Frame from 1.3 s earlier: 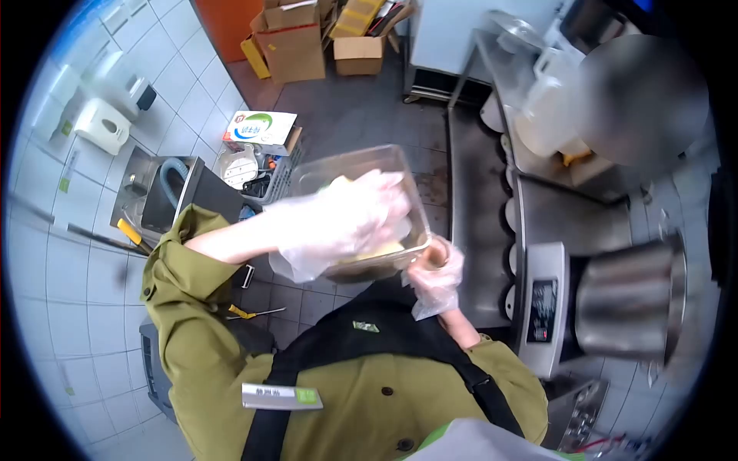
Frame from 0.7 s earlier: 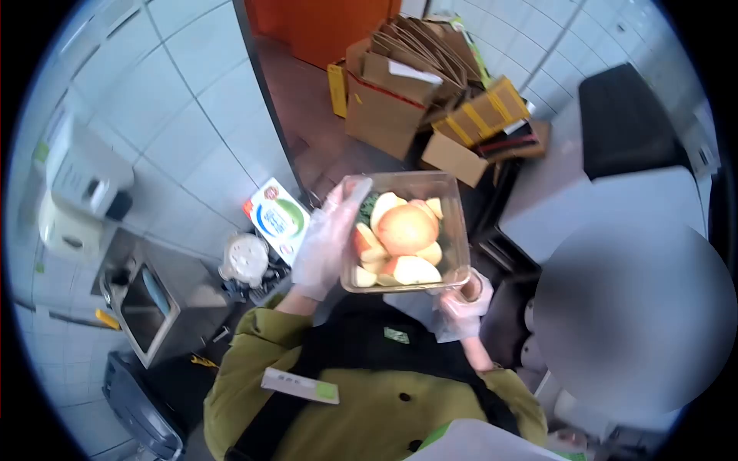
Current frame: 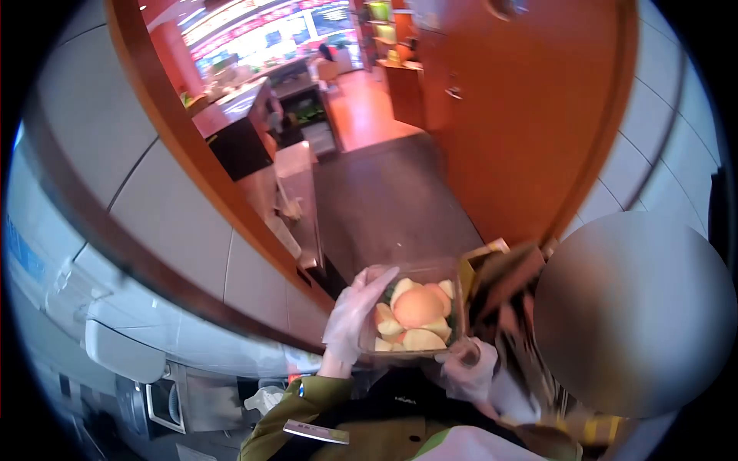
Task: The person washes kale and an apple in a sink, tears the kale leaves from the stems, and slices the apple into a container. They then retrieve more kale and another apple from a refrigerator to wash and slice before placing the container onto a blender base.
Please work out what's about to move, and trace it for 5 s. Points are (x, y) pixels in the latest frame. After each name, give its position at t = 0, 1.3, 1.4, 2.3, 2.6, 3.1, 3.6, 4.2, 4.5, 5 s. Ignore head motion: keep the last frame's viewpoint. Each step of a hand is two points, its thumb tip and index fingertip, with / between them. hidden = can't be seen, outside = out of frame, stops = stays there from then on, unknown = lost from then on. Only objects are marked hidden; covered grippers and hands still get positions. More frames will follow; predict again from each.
clear blender jar of apple and kale: (413, 313) (321, 84) (311, 83) (207, 126) (179, 150) (138, 197) (126, 227) stops
black blender lid with clear cap: hidden hidden hidden hidden hidden hidden (71, 232) (64, 254) (80, 236) (111, 206)
left hand: (386, 281)/(393, 265) (309, 79)/(307, 80) (303, 79)/(298, 78) (205, 122)/(197, 122) (173, 146)/(168, 148) (134, 189)/(131, 193) (121, 219)/(117, 226) (120, 214)/(122, 218) (117, 217)/(119, 223) (115, 218)/(116, 226)
right hand: (447, 357)/(456, 355) (338, 82)/(340, 80) (325, 79)/(326, 78) (217, 118)/(217, 118) (189, 142)/(188, 143) (143, 190)/(140, 193) (129, 221)/(128, 225) (59, 268)/(58, 269) (73, 234)/(71, 236) (114, 221)/(114, 218)

